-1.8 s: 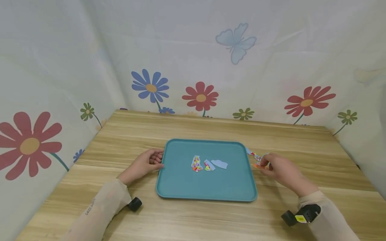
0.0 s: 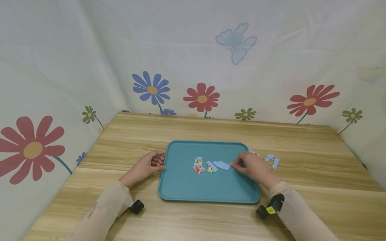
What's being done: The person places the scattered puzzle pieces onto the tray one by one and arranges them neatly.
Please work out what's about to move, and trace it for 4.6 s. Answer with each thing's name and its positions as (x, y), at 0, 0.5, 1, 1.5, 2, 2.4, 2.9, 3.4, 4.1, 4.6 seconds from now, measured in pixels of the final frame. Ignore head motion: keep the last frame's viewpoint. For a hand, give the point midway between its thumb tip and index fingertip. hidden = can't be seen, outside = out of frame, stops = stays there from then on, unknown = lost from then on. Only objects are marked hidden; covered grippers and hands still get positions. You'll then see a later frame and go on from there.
right hand: (232, 165) (232, 165) (231, 164) (238, 159) (246, 156) (252, 157) (256, 161) (259, 165) (260, 168) (260, 167)

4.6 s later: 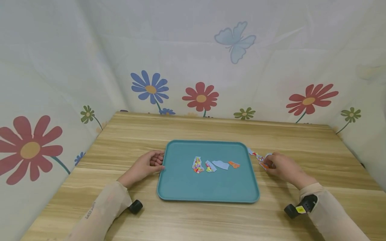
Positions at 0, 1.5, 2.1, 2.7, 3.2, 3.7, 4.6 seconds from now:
orange wedge puzzle piece: (265, 165) (265, 165) (260, 165) (241, 169) (227, 174) (215, 178) (212, 182)
right hand: (259, 167) (261, 166) (254, 166) (237, 168) (224, 173) (213, 177) (210, 180)

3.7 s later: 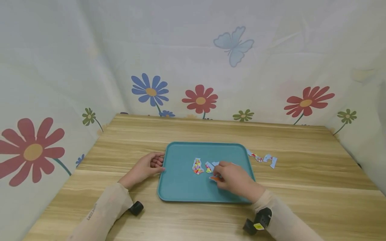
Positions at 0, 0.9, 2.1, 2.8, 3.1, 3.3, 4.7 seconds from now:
right hand: (213, 177) (210, 181) (220, 163) (236, 153) (245, 150) (249, 150) (250, 156)

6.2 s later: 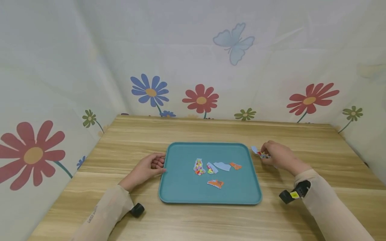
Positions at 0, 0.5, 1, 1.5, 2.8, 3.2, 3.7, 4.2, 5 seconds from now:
long multicolored puzzle piece: (259, 153) (257, 156) (250, 161) (241, 170) (227, 180) stops
right hand: (257, 155) (254, 159) (249, 164) (240, 173) (228, 182) (227, 182) (228, 177) (238, 166) (254, 158)

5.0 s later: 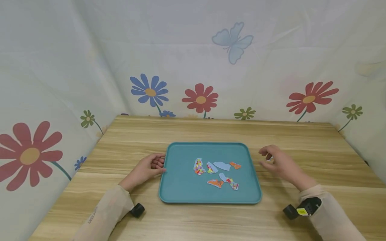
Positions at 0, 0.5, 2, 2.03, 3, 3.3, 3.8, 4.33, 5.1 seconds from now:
light blue strip puzzle piece: (277, 161) (277, 161) (277, 160) (277, 160) (279, 159) (277, 160) (270, 161) (258, 168) (245, 179)
right hand: (254, 157) (262, 157) (269, 161) (269, 161) (271, 161) (269, 160) (263, 161) (252, 167) (239, 176)

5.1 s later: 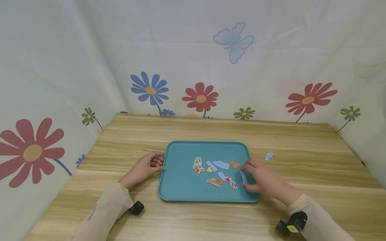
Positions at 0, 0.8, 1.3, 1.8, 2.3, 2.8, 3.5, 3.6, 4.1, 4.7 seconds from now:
right hand: (238, 175) (236, 178) (238, 172) (244, 163) (250, 155) (256, 153) (260, 154) stops

